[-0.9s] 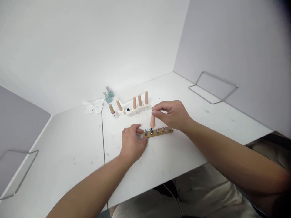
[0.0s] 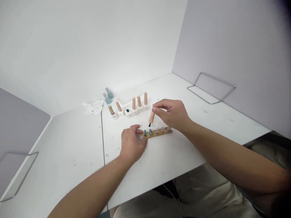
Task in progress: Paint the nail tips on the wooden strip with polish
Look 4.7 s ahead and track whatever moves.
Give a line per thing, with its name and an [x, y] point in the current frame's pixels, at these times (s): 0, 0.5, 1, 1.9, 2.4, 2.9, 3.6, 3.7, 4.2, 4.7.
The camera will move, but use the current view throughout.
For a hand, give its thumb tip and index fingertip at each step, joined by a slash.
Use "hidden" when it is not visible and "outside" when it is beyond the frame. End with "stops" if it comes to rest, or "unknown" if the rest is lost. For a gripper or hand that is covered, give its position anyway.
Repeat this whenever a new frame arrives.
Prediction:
nail polish brush with peach cap: [152, 117] [155, 128] [152, 118] [153, 123] [152, 118] [153, 125] [153, 120] [153, 123] stops
right hand: [155, 108]/[154, 112] [153, 115]/[153, 119] [155, 109]/[153, 113] [153, 112]/[153, 115] [154, 110]/[153, 114] [154, 114]/[153, 118] [155, 109]/[154, 113] stops

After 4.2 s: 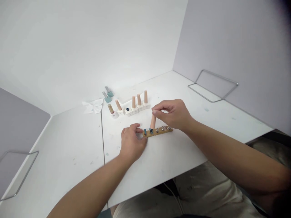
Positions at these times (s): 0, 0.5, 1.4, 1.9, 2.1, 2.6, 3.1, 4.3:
nail polish brush with peach cap: [153, 122] [154, 121] [158, 116] [158, 117] [159, 112] [153, 101] [126, 100] [126, 107]
right hand: [154, 111]/[154, 114] [155, 110]/[155, 113] [159, 106]/[159, 109] [159, 107]/[160, 110] [163, 102]/[162, 106] [157, 90]/[153, 89] [124, 92]/[124, 96] [124, 100]/[126, 104]

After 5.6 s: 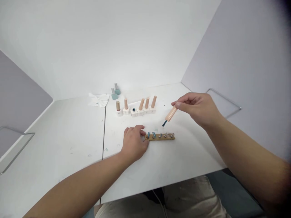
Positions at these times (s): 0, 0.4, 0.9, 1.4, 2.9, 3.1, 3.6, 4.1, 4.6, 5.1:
nail polish brush with peach cap: [171, 114] [167, 123] [165, 120] [165, 124] [168, 123] [166, 121] [168, 123] [169, 129] [166, 121] [168, 130]
right hand: [174, 103]/[176, 106] [168, 114]/[170, 115] [168, 112]/[169, 114] [168, 114]/[168, 117] [171, 112]/[172, 115] [172, 113]/[171, 116] [173, 115]/[173, 119] [173, 120]/[173, 122] [172, 113]/[171, 116] [172, 119]/[172, 121]

